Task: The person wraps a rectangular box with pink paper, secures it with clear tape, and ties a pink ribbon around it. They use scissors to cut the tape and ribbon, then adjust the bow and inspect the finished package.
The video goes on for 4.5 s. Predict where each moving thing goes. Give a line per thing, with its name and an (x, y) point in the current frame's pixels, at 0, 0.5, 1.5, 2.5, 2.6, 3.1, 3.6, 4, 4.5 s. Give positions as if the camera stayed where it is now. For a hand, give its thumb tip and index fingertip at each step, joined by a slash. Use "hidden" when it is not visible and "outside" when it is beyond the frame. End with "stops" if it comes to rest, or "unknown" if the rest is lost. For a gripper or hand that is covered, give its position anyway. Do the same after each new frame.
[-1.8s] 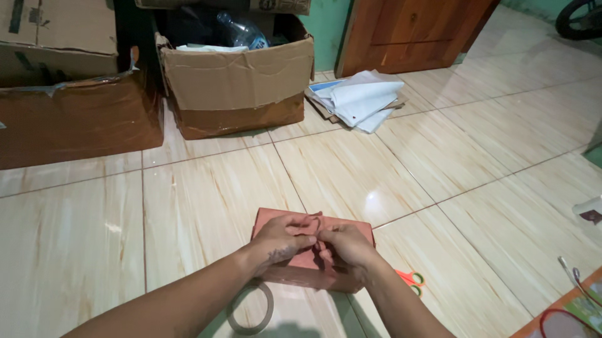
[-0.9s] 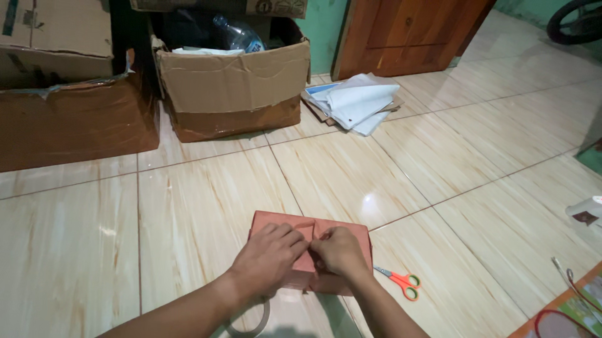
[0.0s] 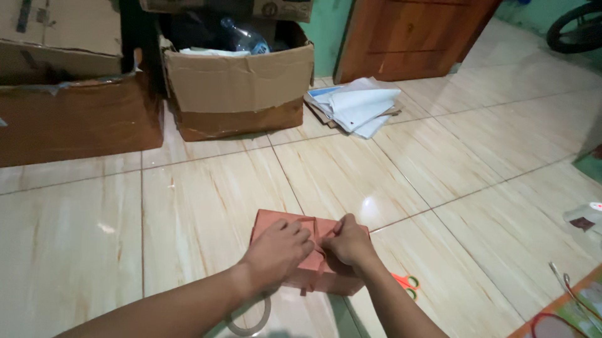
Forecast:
roll of clear tape: (248, 315) (248, 315) (254, 298) (352, 286) (357, 285) (360, 287) (364, 291) (368, 286) (374, 284)
pink ribbon: (316, 245) (320, 250) (322, 238) (332, 240) stops
left hand: (293, 261)/(300, 247) (296, 261)/(304, 249) (254, 313)/(252, 307) (350, 310)/(357, 289) (353, 308)/(358, 293) (353, 314)/(354, 304) (358, 305)/(351, 307) (360, 298)/(347, 305) (364, 300)/(361, 302)
right hand: (320, 242)/(339, 232) (342, 229)/(345, 225) (342, 243)/(332, 233) (355, 277)/(350, 260) (359, 277)/(355, 258) (371, 275)/(367, 257) (362, 286)/(367, 263) (360, 286)/(375, 260) (380, 279)/(385, 265)

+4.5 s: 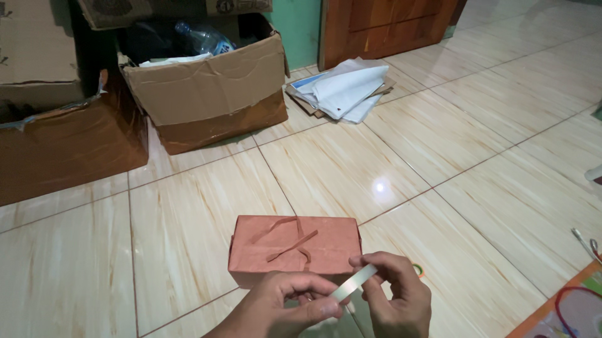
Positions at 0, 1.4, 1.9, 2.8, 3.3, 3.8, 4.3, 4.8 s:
roll of clear tape: (353, 284) (366, 287) (354, 289) (362, 286) (352, 281) (328, 296) (342, 300) (334, 294)
left hand: (335, 306)/(339, 306) (338, 311)/(350, 306) (338, 307)/(349, 298) (340, 310)/(354, 300) (335, 313)/(326, 292) (324, 315)/(314, 300) (335, 319)/(335, 296) (317, 307)/(320, 290)
right hand: (367, 274)/(370, 258) (370, 267)/(376, 244) (355, 280)/(351, 259) (358, 273)/(352, 256) (344, 282)/(338, 272) (325, 299)/(322, 287) (336, 290)/(333, 283) (337, 285)/(331, 281)

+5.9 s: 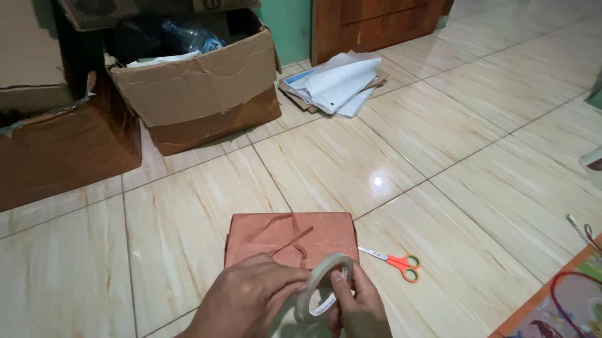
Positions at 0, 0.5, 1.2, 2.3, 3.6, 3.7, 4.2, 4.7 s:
roll of clear tape: (325, 286) (326, 283) (327, 282) (315, 284) (274, 328) (278, 322) (286, 314) (287, 314)
orange-handled scissors: (394, 261) (394, 261) (394, 261) (394, 261) (387, 258) (386, 259) (391, 261) (413, 296)
left hand: (299, 289)/(303, 276) (303, 281)/(296, 270) (310, 279)/(317, 263) (299, 252)/(294, 262) (281, 321)/(272, 313) (286, 329)/(274, 313) (296, 327)/(282, 301) (293, 331)/(285, 303)
right hand: (336, 274)/(326, 271) (335, 270)/(325, 266) (336, 268)/(325, 266) (321, 278)/(317, 271) (387, 265)/(389, 256) (396, 261)/(397, 249) (405, 274)/(396, 256) (433, 318)/(419, 304)

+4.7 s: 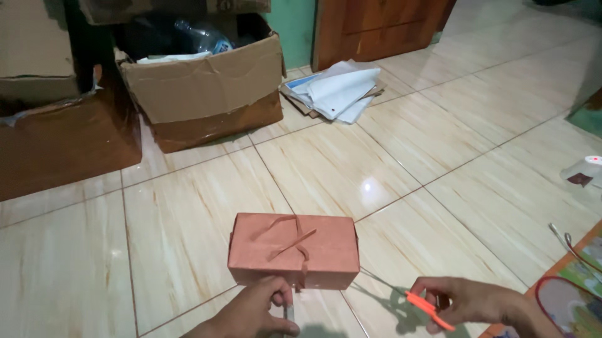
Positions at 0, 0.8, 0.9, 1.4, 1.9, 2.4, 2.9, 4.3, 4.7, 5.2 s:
roll of clear tape: (289, 316) (290, 318) (290, 321) (286, 323) (289, 324) (288, 323) (282, 319) outside stops
orange-handled scissors: (414, 300) (347, 293) (350, 294) (341, 315) (338, 312) (338, 309) (359, 304) (332, 312) stops
left hand: (296, 333)/(287, 305) (295, 328)/(285, 303) (297, 326)/(286, 300) (293, 332)/(281, 302) (295, 335)/(284, 303) (297, 332)/(288, 300) outside/(293, 304) (304, 264)/(301, 248) (292, 237)/(283, 223) (289, 242)/(293, 239)
right hand: (431, 322)/(417, 308) (381, 311)/(354, 282) (377, 311)/(355, 287) (368, 327)/(344, 313) (365, 320)/(339, 310) (361, 314)/(343, 313) (378, 310)/(378, 300) (331, 258)/(332, 256) (300, 237)/(303, 232) (300, 236)/(304, 229)

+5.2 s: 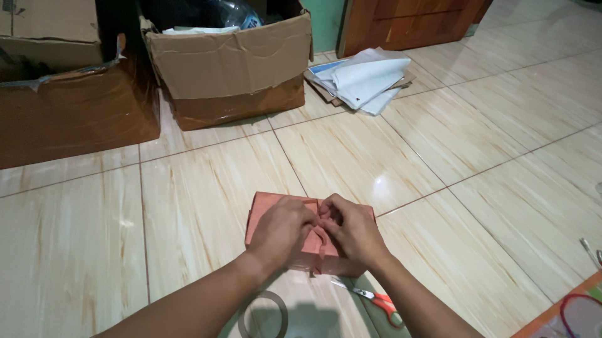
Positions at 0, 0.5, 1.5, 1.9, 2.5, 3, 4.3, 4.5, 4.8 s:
left hand: (309, 227)/(313, 225) (301, 262)/(311, 234) (297, 258)/(305, 233) (305, 256)/(309, 231) (300, 257)/(308, 230) (299, 261)/(308, 231) (302, 252)/(304, 241) stops
right hand: (320, 222)/(325, 215) (327, 213)/(325, 216) (328, 218)/(328, 222) (326, 225)/(327, 224) (322, 224)/(324, 223) (321, 224)/(321, 221) (313, 205)/(313, 210) (303, 206)/(312, 205) (321, 223)/(314, 215)

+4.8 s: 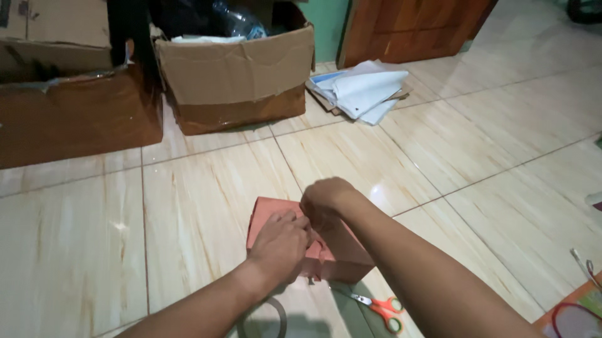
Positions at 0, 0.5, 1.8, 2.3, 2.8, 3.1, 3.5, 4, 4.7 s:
roll of clear tape: (262, 320) (262, 320) (356, 253) (364, 252) (365, 251) (363, 256) (368, 268) (368, 274) (369, 277)
pink ribbon: (315, 238) (322, 233) hidden hidden (383, 215) stops
left hand: (303, 258)/(309, 246) (311, 257)/(318, 241) (350, 241)/(363, 222) (358, 247)/(364, 233) (353, 247)/(353, 241) (357, 237)/(370, 219) (372, 272)/(381, 252) (373, 279)/(370, 266) (370, 286)/(369, 269)
right hand: (322, 229)/(315, 220) (356, 281)/(355, 281) (353, 291)/(352, 277) (352, 288)/(357, 275) (352, 287)/(356, 273) (369, 287)/(366, 272) (385, 274)/(381, 263) (389, 275)/(385, 264) (389, 277)/(385, 265)

